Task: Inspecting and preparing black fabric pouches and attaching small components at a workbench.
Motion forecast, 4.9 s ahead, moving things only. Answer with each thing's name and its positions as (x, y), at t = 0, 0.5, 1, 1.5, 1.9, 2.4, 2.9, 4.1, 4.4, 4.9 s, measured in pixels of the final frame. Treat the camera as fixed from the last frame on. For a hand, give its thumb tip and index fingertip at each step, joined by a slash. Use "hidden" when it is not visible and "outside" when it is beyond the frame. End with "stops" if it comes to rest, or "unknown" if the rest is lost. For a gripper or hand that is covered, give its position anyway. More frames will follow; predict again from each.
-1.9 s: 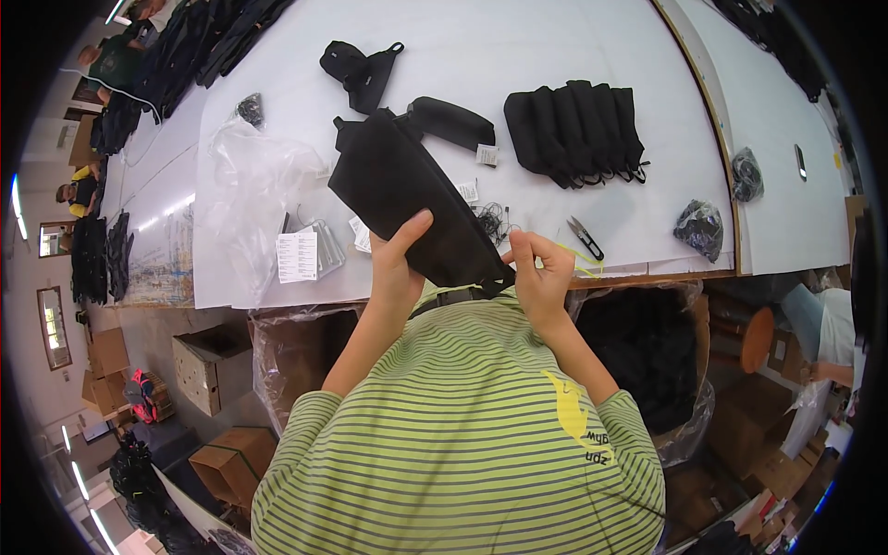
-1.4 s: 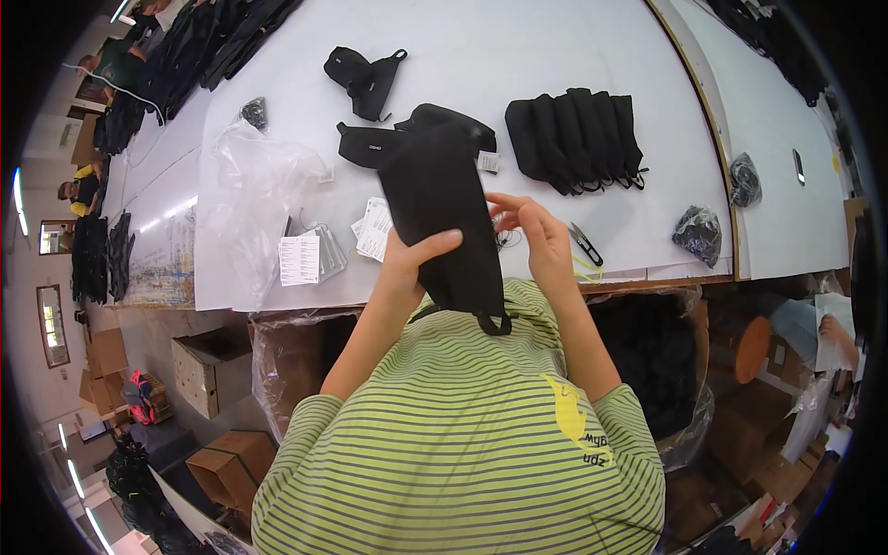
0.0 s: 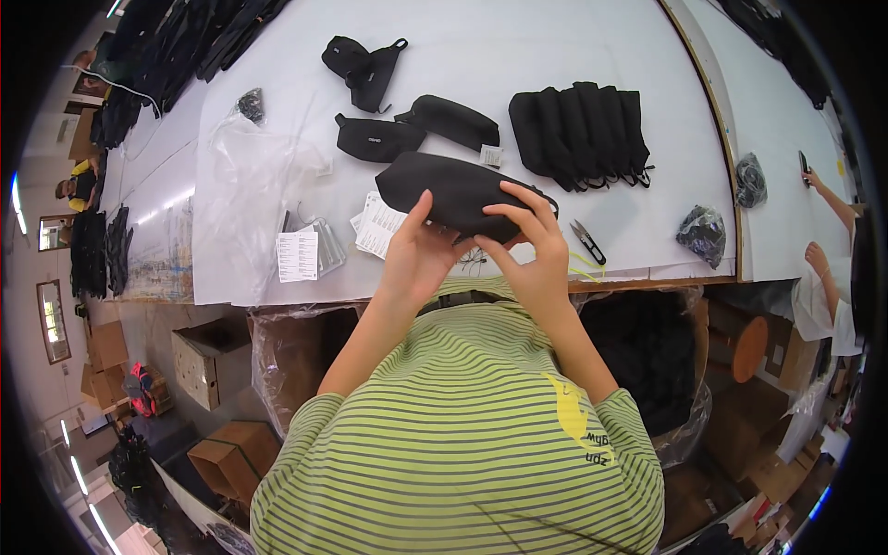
black fabric zip pouch: (461, 194) (474, 201) (657, 118) (656, 127) stops
grey and white hang tag: hidden hidden hidden (387, 225) (396, 224) (433, 229) (437, 236) (451, 241) (462, 199) (474, 215)
left hand: (423, 195)/(446, 182) (434, 198)/(428, 189) (379, 239)/(355, 225) (378, 232)/(358, 225) (389, 227)/(383, 212) (423, 237)/(434, 211) (436, 228)/(435, 219) (444, 209)/(446, 213) (445, 145)/(441, 134) (409, 131)/(399, 128)
right hand: (485, 239)/(494, 205) (524, 210)/(528, 197) (669, 144)/(672, 149) (562, 171)/(565, 170) (477, 179)/(484, 178) (448, 214)/(451, 204) (451, 223)/(456, 202) (456, 214)/(460, 219) (467, 203)/(470, 212) (480, 215)/(483, 223)

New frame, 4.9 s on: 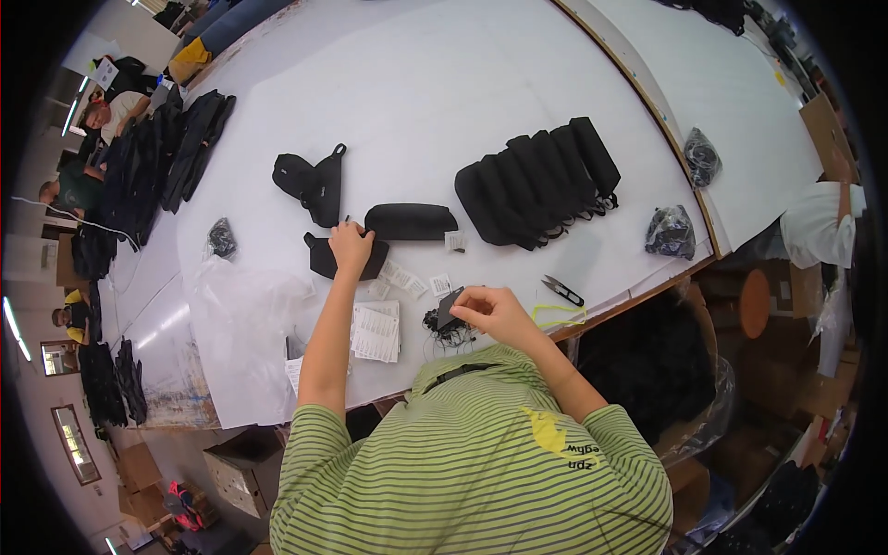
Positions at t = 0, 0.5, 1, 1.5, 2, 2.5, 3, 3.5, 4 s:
black fabric zip pouch: (411, 222) (441, 288) (438, 314) (431, 328) (433, 329) (427, 330) (431, 328) (439, 332) (453, 333)
grey and white hang tag: (450, 311) (448, 324) (447, 339) (445, 356) (457, 326) (457, 323) (458, 322) (476, 334) (487, 341)
left hand: (371, 235)/(360, 233) (438, 316)/(443, 308) (436, 346)/(434, 338) (404, 346)/(409, 346) (452, 355)/(450, 351) (453, 355)/(449, 353) (452, 355)/(446, 353) (470, 367)/(465, 365) (452, 326)/(471, 317)
right hand: (454, 310)/(459, 314) (457, 315)/(460, 312) (451, 350)/(450, 340) (462, 335)/(466, 326) (461, 334)/(466, 336) (458, 333)/(463, 336) (455, 335)/(464, 339) (466, 313)/(474, 321) (474, 326)/(474, 320)

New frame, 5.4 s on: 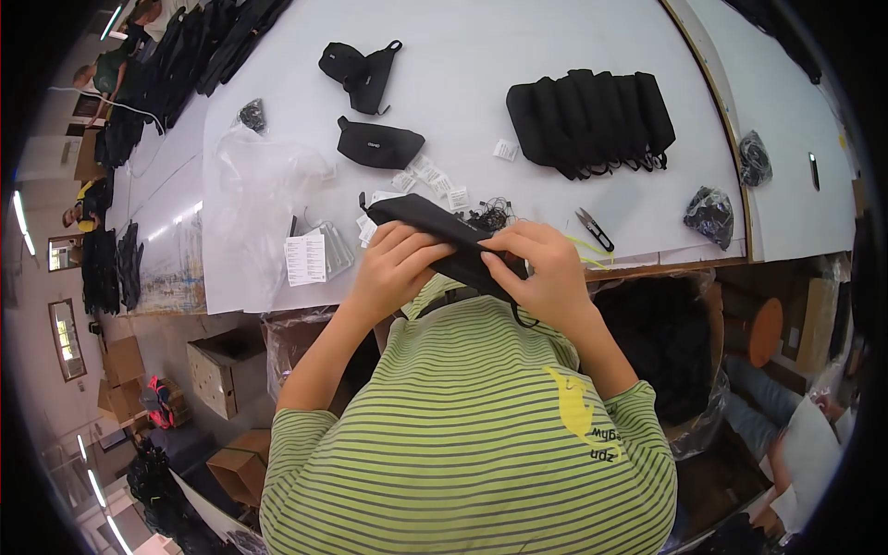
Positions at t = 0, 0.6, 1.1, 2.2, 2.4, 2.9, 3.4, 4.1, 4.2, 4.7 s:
black fabric zip pouch: (447, 243) (462, 291) (452, 287) (495, 279) (495, 278) (496, 285) (495, 267) (519, 218) (503, 203) (464, 183)
left hand: (433, 261)/(439, 244) (435, 302)/(436, 288) (432, 310)/(433, 297) (478, 297)/(466, 277) (467, 290)/(460, 271) (481, 281)/(484, 264) (443, 187)/(438, 177) (493, 204)/(490, 173) (475, 197)/(446, 154) (479, 197)/(468, 177)
right hand: (494, 254)/(494, 245) (506, 287)/(492, 257) (536, 264)/(547, 270) (613, 198)/(598, 216) (612, 184)/(596, 205) (488, 264)/(510, 262) (526, 292)/(537, 277) (547, 248)/(552, 237) (540, 241)/(546, 229) (536, 202)/(520, 204)

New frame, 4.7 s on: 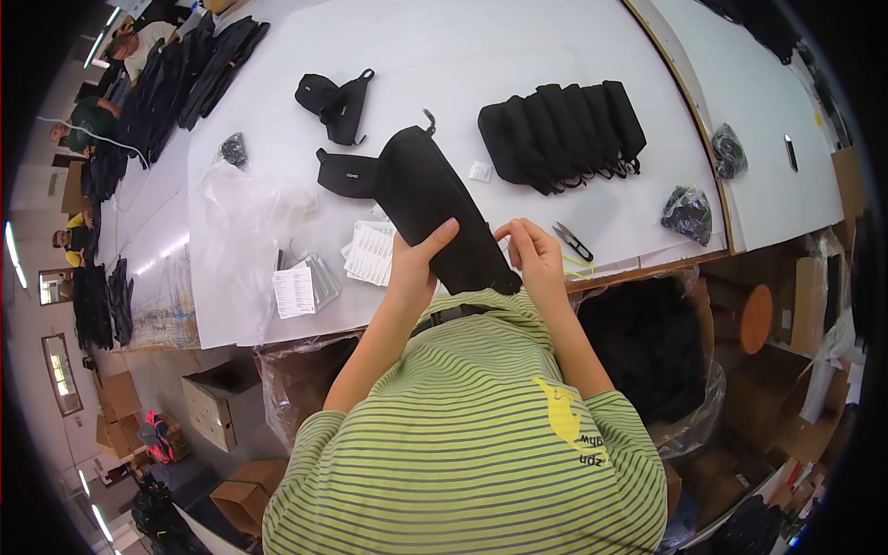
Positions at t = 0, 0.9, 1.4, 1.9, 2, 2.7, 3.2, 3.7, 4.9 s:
black fabric zip pouch: (438, 211) (421, 209) (459, 214) (614, 113) (656, 102) (626, 118) stops
left hand: (453, 225)/(443, 204) (410, 199)/(428, 197) (413, 211)/(405, 191) (404, 234)/(407, 226) (405, 253)/(405, 246) (427, 264)/(421, 255) (408, 240)/(414, 226) (422, 254)/(419, 236) (365, 233)/(357, 227)
right hand: (509, 224)/(494, 227) (483, 275)/(490, 258) (500, 244)/(504, 217) (641, 148)/(638, 144) (670, 138)/(667, 137) (632, 162)/(650, 161) (451, 245)/(448, 247) (428, 256)/(422, 227) (491, 204)/(484, 212)

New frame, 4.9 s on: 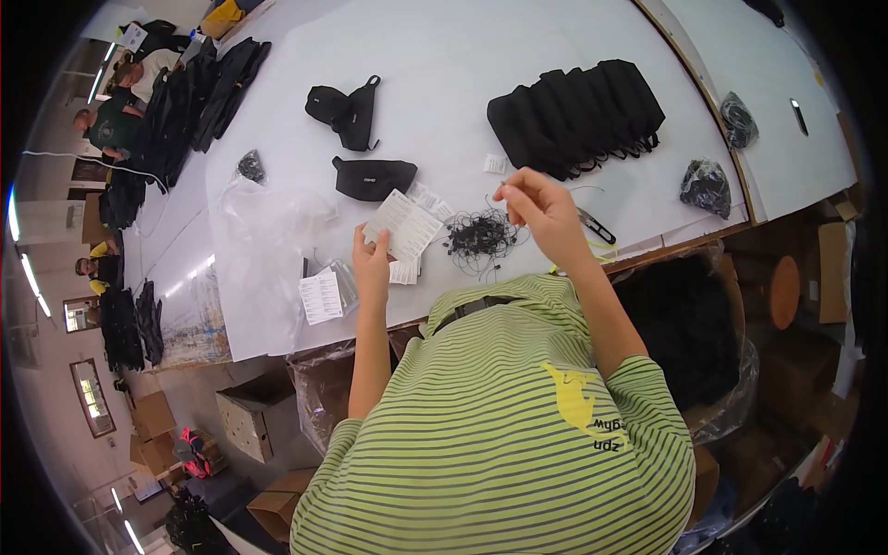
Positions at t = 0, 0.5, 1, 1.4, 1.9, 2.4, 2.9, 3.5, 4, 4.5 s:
black fabric zip pouch with logo: (375, 179) (375, 179) (375, 179) (375, 179) (375, 179) (375, 179) (375, 179) (375, 179) (381, 182) (447, 208)
grey and white hang tag: (404, 225) (437, 242) (451, 304) (444, 311) (435, 299) (454, 304) (462, 262) (468, 196) (473, 228) hidden
left hand: (387, 234)/(379, 228) (418, 245)/(430, 235) (453, 284)/(445, 266) (439, 280)/(429, 255) (452, 296)/(444, 284) (444, 288)/(451, 282) (456, 246)/(456, 246) (391, 149)/(388, 149) (354, 153)/(344, 158) (433, 237)/(425, 222)
right hand: (506, 190)/(500, 199) (479, 246)/(478, 256) (472, 281)/(474, 287) (458, 311)/(464, 306) (464, 296)/(471, 292) (472, 286)/(476, 277) (474, 262)/(479, 258) (474, 206)/(472, 208) (483, 225)/(481, 224) (445, 221)/(445, 217)

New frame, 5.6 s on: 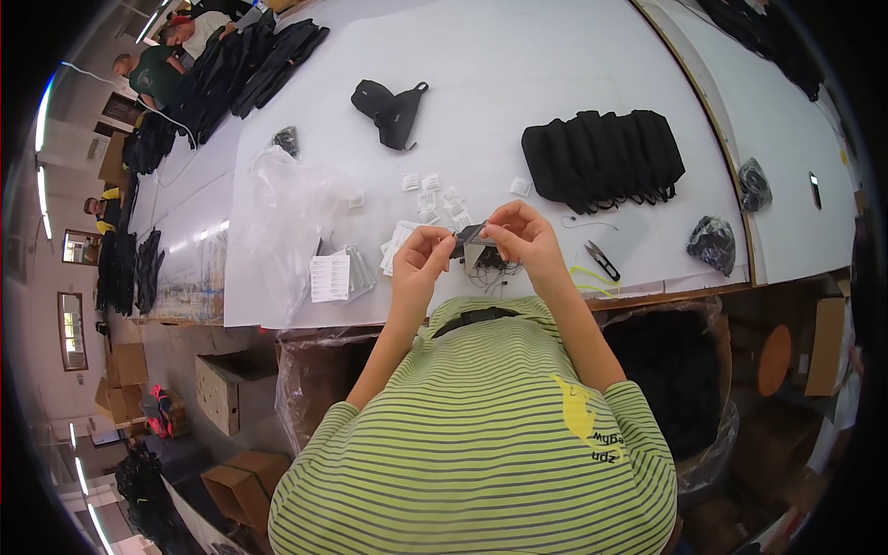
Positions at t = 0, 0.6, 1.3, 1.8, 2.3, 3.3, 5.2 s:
black fabric zip pouch with logo: (472, 240) (474, 232) (474, 235) (477, 232) (476, 231) (483, 230) (478, 276)
grey and white hang tag: (476, 257) (480, 260) (486, 267) (482, 265) (483, 269) (488, 269) (507, 275)
left hand: (451, 240)/(451, 239) (471, 248)/(466, 250) (478, 252)/(473, 251) (478, 249)/(473, 250) (481, 252)/(476, 252) (489, 248)/(483, 250) (477, 270)/(500, 259)
right hand: (491, 227)/(492, 221) (487, 231)/(486, 219) (488, 236)/(486, 223) (492, 232)/(492, 218) (491, 232)/(491, 218) (495, 234)/(503, 207) (506, 194)/(509, 166)

